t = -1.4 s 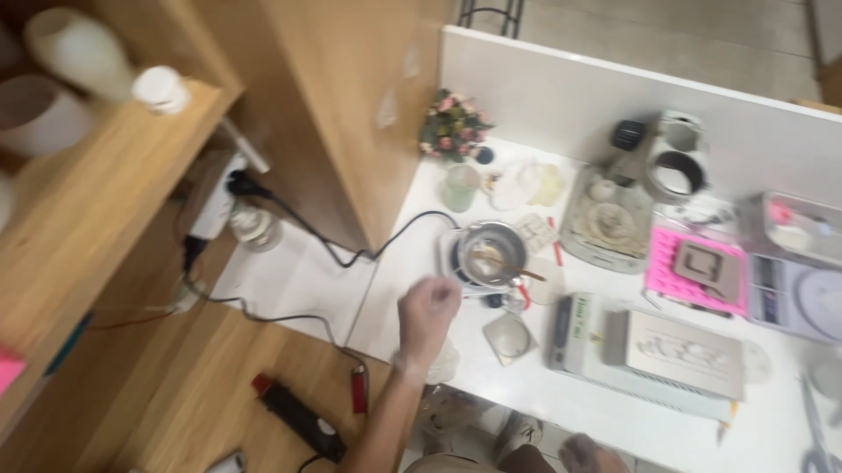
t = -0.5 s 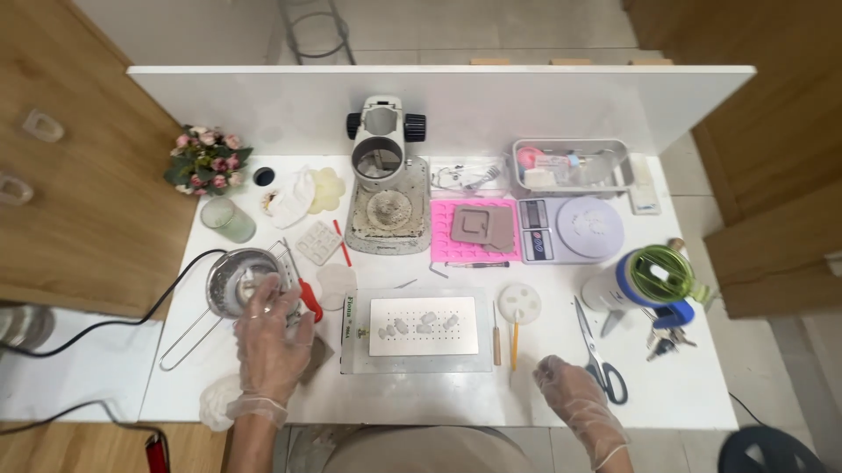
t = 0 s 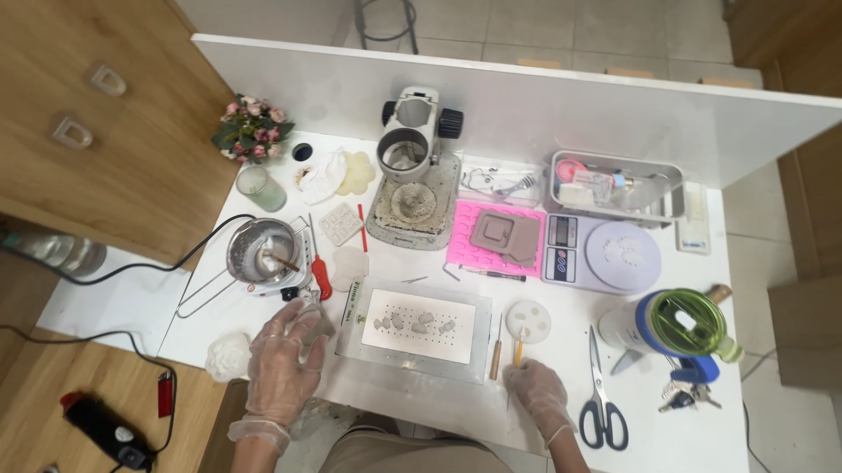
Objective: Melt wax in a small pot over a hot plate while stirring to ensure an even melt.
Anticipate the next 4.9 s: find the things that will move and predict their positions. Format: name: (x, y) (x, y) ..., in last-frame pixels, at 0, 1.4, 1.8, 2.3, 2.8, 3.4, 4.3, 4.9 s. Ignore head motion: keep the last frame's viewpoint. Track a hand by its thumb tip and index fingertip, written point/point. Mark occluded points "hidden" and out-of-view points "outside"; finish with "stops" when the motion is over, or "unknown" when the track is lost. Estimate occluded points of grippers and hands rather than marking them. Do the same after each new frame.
long gold stirring spoon: (282, 261) (286, 267) (288, 259) (285, 252) (281, 257) (281, 269) (264, 254) (277, 246)
left hand: (320, 343)/(316, 318) (202, 319)/(181, 284) (205, 304)/(206, 291) (202, 297)/(200, 288) (208, 297)/(207, 287) (205, 298)/(205, 288) (208, 298)/(207, 288) (205, 263)/(216, 289)
right hand: (511, 366)/(517, 372) (302, 288)/(294, 260) (285, 270)/(288, 263) (283, 256)/(290, 263) (276, 260)/(286, 267) (281, 270)/(288, 274) (258, 263)/(271, 271) (277, 267)/(289, 261)

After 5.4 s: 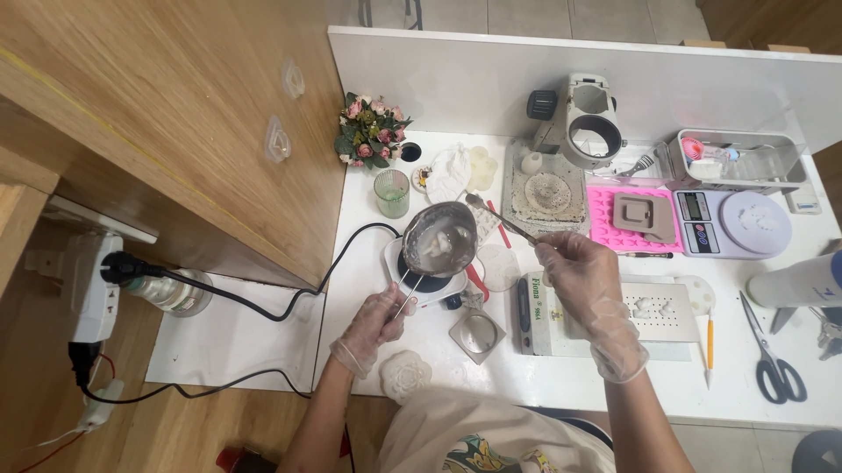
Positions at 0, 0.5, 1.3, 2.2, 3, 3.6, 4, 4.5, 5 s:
small steel melting pot with wire handle: (439, 239) (437, 219) (417, 240) (407, 307) (474, 263) (475, 217) (478, 207) (474, 195) (461, 179)
long gold stirring spoon: (508, 222) (513, 221) (524, 228) (501, 243) (569, 219) (632, 219) (644, 217) (649, 213) (640, 215)
left hand: (390, 282)/(406, 307) (407, 289)/(407, 296) (389, 299)/(373, 314) (351, 333)/(339, 353) (419, 328)/(406, 347) (430, 303)/(418, 310) (434, 294)/(422, 302) (440, 287)/(417, 297) (433, 277)/(405, 289)
right hand: (541, 251)/(538, 246) (551, 255)/(546, 247) (562, 260)/(555, 254) (540, 271)/(534, 265) (614, 265)/(608, 254) (675, 266)/(673, 259) (687, 265)/(685, 259) (692, 261)/(687, 256) (684, 263)/(680, 257)

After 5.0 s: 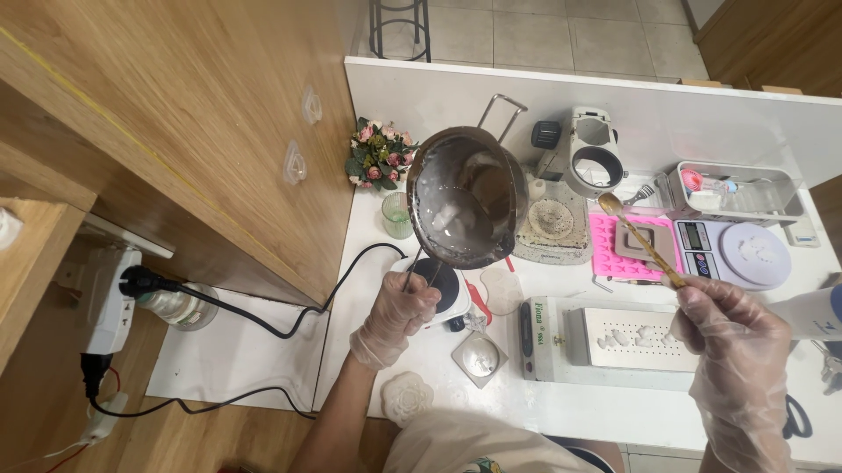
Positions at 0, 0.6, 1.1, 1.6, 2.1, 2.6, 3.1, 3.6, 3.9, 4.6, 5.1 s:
small steel melting pot with wire handle: (467, 198) (467, 197) (468, 196) (448, 189) (460, 196) (453, 223) (433, 243) (413, 269) (402, 279) (401, 296) (398, 303)
long gold stirring spoon: (643, 242) (662, 234) (671, 238) (666, 242) (660, 244) (649, 244) (626, 245) (602, 255) (574, 260) (572, 264) (572, 271)
left hand: (436, 294)/(408, 304) (436, 293)/(409, 309) (439, 291)/(417, 311) (433, 285)/(412, 311) (428, 287)/(404, 310) (409, 306)/(388, 321) (395, 316)/(375, 330) (379, 331)/(359, 337) (370, 336)/(352, 343) (369, 342)/(352, 348) (367, 336)/(347, 342)
right hand: (686, 291)/(682, 285) (704, 286)/(699, 283) (716, 293)/(712, 292) (713, 296)/(710, 296) (707, 297)/(704, 294) (694, 293)/(689, 295) (670, 292)/(664, 295) (642, 296)/(638, 293) (616, 299)/(611, 296) (613, 303)/(608, 299) (611, 308)/(607, 305)

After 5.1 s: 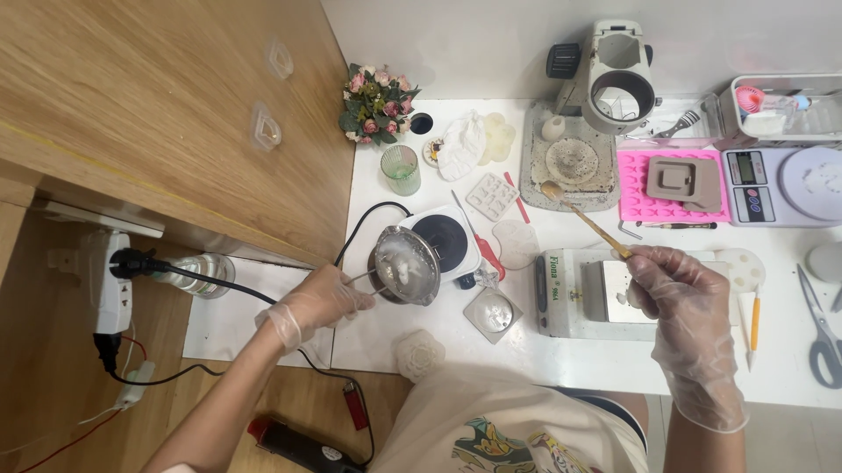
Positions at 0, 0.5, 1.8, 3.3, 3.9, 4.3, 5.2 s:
small steel melting pot with wire handle: (404, 267) (418, 271) (450, 268) (452, 273) (452, 273) (449, 265) (445, 237)
long gold stirring spoon: (589, 222) (549, 251) (493, 267) (487, 244) (483, 238) (496, 251) (489, 250)
left hand: (374, 301)/(355, 309) (379, 295)/(354, 301) (410, 280)/(384, 281) (409, 281)/(385, 284) (410, 281)/(386, 285) (407, 275)/(392, 279) (409, 261)/(387, 262)
right hand: (634, 262)/(629, 258) (598, 285)/(591, 278) (519, 266)/(518, 266) (512, 238)/(510, 237) (510, 232)/(508, 235) (524, 240)/(522, 246) (522, 244)/(523, 252)

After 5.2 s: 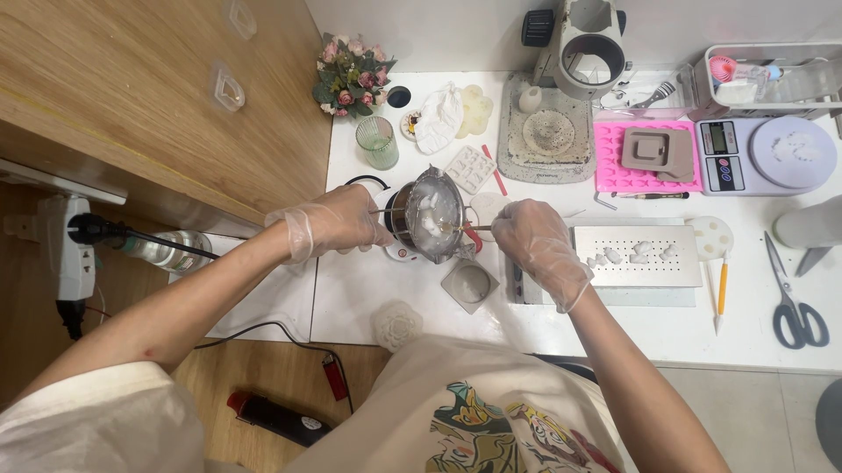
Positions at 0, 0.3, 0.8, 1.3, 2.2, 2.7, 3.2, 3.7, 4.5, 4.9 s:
small steel melting pot with wire handle: (426, 215) (427, 215) (426, 212) (433, 203) (452, 188) (450, 188) (450, 189) (437, 208) (472, 234) (507, 201)
long gold stirring spoon: (472, 229) (475, 220) (478, 225) (480, 219) (498, 209) (487, 226) (502, 195) (502, 201) (533, 196) (557, 184)
left hand: (391, 240)/(369, 242) (389, 240)/(370, 228) (390, 240)/(371, 241) (392, 238)/(367, 243) (412, 251)/(393, 257) (410, 251)/(393, 255) (411, 252)/(395, 256) (409, 251)/(397, 262) (417, 277)/(399, 301) (449, 278)/(443, 287)
right hand: (505, 222)/(506, 231) (508, 218)/(507, 223) (512, 222)/(512, 228) (509, 219)/(510, 222) (527, 218)/(529, 220) (519, 232)/(522, 232) (532, 204)/(534, 205) (536, 213)/(537, 213) (582, 222)/(578, 222) (620, 220)/(613, 215)

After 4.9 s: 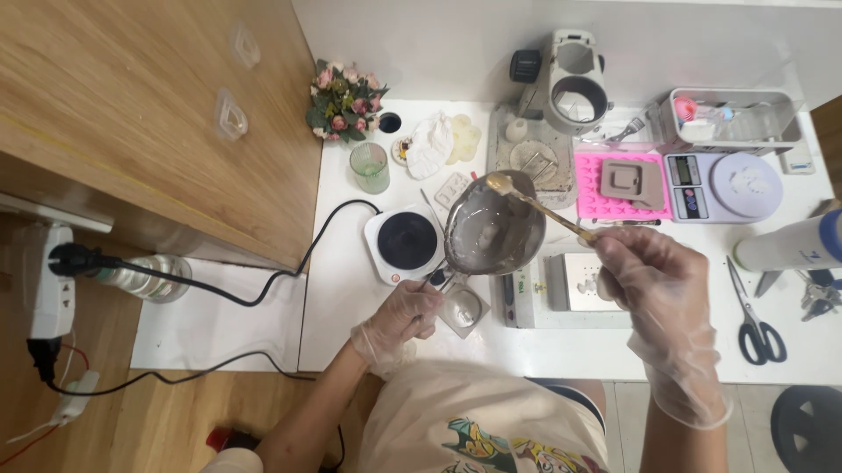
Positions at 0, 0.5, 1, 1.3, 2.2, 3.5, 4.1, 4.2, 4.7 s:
small steel melting pot with wire handle: (495, 225) (536, 177) (541, 147) (550, 140) (515, 136) (501, 132) (499, 135) (501, 136) (491, 141)
long gold stirring spoon: (545, 212) (656, 206) (691, 208) (706, 210) (529, 197) (523, 203) (537, 195) (537, 191) (501, 201)
left hand: (438, 298)/(432, 307) (475, 259)/(450, 265) (486, 243)/(457, 258) (497, 241)/(467, 256) (488, 235)/(469, 258) (487, 239)/(469, 262) (485, 240)/(467, 263) (485, 241)/(468, 264) (483, 246)/(471, 272)
right hand: (603, 247)/(596, 242) (722, 255)/(704, 253) (761, 269)/(744, 266) (771, 274)/(755, 273) (599, 220)/(585, 232) (588, 226)/(578, 227) (600, 223)/(597, 215) (596, 213)/(593, 206) (562, 227)/(553, 228)

